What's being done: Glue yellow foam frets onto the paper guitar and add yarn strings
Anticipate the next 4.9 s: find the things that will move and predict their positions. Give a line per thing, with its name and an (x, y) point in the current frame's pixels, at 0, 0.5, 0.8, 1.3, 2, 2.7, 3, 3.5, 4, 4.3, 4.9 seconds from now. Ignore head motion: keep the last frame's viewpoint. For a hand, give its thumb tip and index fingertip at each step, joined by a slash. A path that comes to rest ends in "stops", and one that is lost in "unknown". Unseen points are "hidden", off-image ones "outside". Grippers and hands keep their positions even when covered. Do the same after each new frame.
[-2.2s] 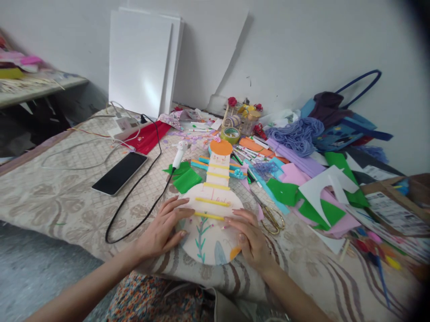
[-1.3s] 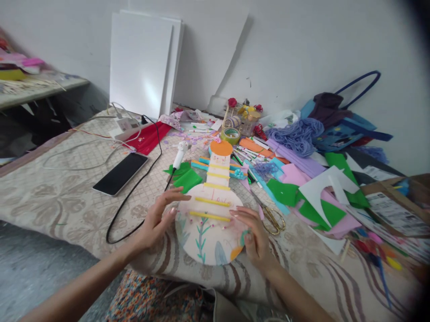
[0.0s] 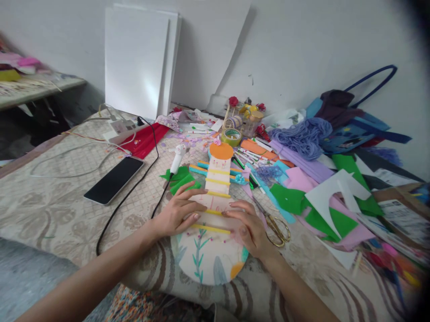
small tangle of purple yarn: (267, 174) (267, 174) (267, 174) (267, 174) (267, 174) (267, 174) (267, 174) (267, 174) (269, 173) (310, 147) (311, 187)
left hand: (199, 215)/(206, 212) (199, 215)/(208, 212) (199, 215)/(207, 212) (198, 204)/(205, 198) (200, 205)/(208, 194) (188, 184)/(193, 183) (189, 185)/(194, 185) (191, 187)/(195, 187) (191, 188)/(197, 188) (192, 189)/(197, 188) (196, 187)/(198, 188)
right hand: (241, 228)/(226, 215) (241, 227)/(226, 215) (240, 227)/(225, 216) (241, 228)/(227, 214) (240, 217)/(229, 198) (249, 209)/(239, 193) (248, 209)/(238, 194) (275, 180)/(270, 178) (273, 160)/(272, 155) (340, 124)/(338, 126) (327, 149)/(328, 151)

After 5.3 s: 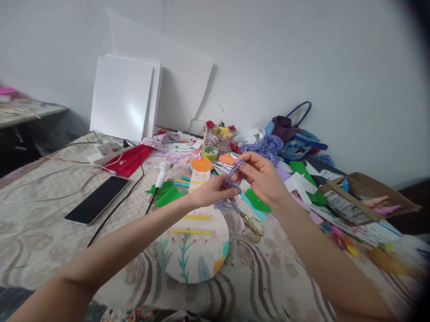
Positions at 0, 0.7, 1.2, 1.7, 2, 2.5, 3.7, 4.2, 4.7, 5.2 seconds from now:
small tangle of purple yarn: (232, 183) (208, 135) (211, 139) (200, 149) (203, 156) (206, 158) (223, 179) (222, 191) (222, 192) (223, 194)
gold-handled scissors: (249, 223) (247, 214) (248, 208) (249, 200) (250, 193) stops
left hand: (242, 192)/(240, 191) (206, 125)/(210, 132) (209, 130)/(213, 136) (196, 139)/(201, 141) (199, 146)/(210, 148) (200, 142)/(212, 145) (216, 182)/(225, 170) (228, 176)/(232, 176) stops
right hand: (239, 162)/(237, 164) (254, 222)/(253, 215) (221, 179)/(218, 172) (214, 178)/(215, 182) (216, 173)/(215, 173) (208, 184)/(210, 187) (288, 154)/(285, 154) (247, 163)/(243, 159) (239, 164)/(234, 159) (238, 164)/(236, 158)

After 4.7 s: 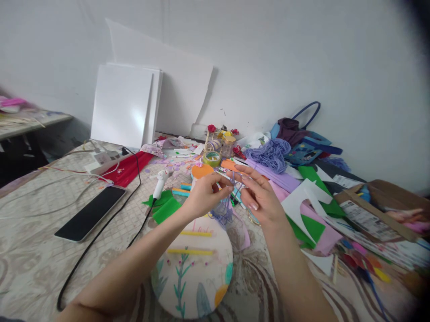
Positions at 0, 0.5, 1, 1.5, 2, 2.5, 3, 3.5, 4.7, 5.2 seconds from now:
small tangle of purple yarn: (222, 211) (224, 213) (224, 214) (223, 213) (223, 215) (223, 215) (222, 213) (221, 213) (239, 208) (234, 208)
left hand: (233, 189)/(231, 192) (233, 191)/(234, 190) (233, 190)/(238, 189) (231, 191)/(228, 196) (224, 191)/(222, 187) (219, 188)/(218, 181) (216, 185)/(215, 177) (212, 181)/(211, 172) (156, 145)/(151, 141) (194, 177)/(198, 171)
right hand: (242, 176)/(237, 170) (241, 176)/(239, 169) (240, 178)/(239, 168) (239, 178)/(236, 174) (230, 181)/(224, 183) (220, 188)/(222, 191) (253, 171)/(253, 174) (241, 175)/(234, 177) (274, 171)/(273, 168) (253, 177)/(250, 173)

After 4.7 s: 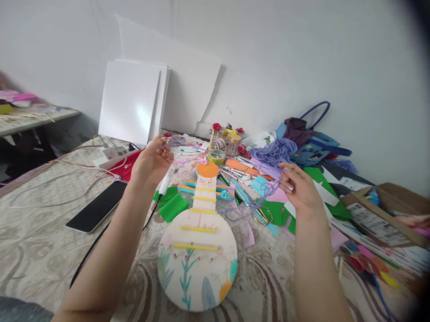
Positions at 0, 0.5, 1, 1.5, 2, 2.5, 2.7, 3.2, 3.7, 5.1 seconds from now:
small tangle of purple yarn: (246, 206) (240, 206) (236, 210) (239, 213) stops
left hand: (164, 141)/(160, 137) (201, 174)/(205, 168) (236, 197)/(234, 194) (189, 148)/(184, 154) (224, 183)/(225, 173) (219, 175)/(212, 183) (211, 170)/(206, 178) (199, 172)/(199, 166) (215, 175)/(212, 183) (223, 183)/(219, 189)
right hand: (282, 170)/(280, 167) (261, 175)/(258, 172) (233, 184)/(231, 181) (273, 168)/(270, 170) (243, 179)/(241, 179) (250, 171)/(238, 180) (245, 177)/(241, 179) (284, 168)/(283, 167) (252, 176)/(249, 179) (243, 180)/(241, 181)

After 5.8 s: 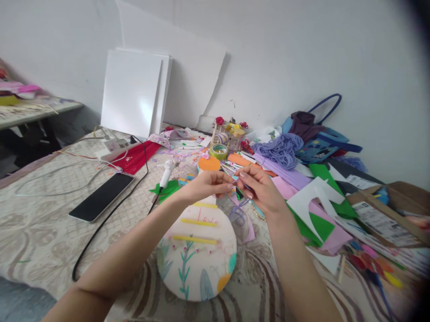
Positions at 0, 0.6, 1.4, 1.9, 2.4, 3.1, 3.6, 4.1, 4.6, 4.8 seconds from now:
small tangle of purple yarn: (235, 210) (216, 192) (216, 193) (231, 202) (213, 189) (214, 190) (224, 190) (213, 189) (222, 192) (215, 190)
left hand: (235, 188)/(235, 187) (196, 164)/(197, 164) (202, 176)/(206, 176) (232, 181)/(227, 188) (204, 168)/(204, 173) (212, 171)/(208, 179) (220, 182)/(221, 186) (216, 176)/(212, 184) (217, 181)/(214, 188) (213, 180)/(211, 184)
right hand: (240, 173)/(237, 177) (262, 165)/(261, 168) (276, 163)/(275, 166) (264, 166)/(259, 170) (351, 159)/(350, 161) (278, 168)/(277, 164) (232, 181)/(234, 187) (241, 178)/(237, 176) (232, 178)/(234, 186) (250, 167)/(251, 174)

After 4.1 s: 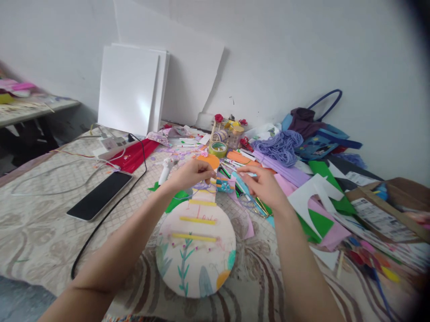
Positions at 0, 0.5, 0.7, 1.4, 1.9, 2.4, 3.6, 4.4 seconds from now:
small tangle of purple yarn: (212, 187) (221, 190) (214, 188) stops
left hand: (215, 174)/(211, 182) (216, 179)/(213, 186) (211, 177)/(210, 182) (219, 177)/(213, 183) (216, 174)/(212, 177) (216, 173)/(212, 179) (211, 171)/(209, 176) (212, 170)/(204, 177)
right hand: (240, 175)/(237, 173) (231, 175)/(233, 183) (250, 165)/(250, 171) (219, 180)/(215, 181) (215, 186)/(220, 191) (229, 177)/(231, 182) (292, 155)/(289, 162) (289, 154)/(287, 161)

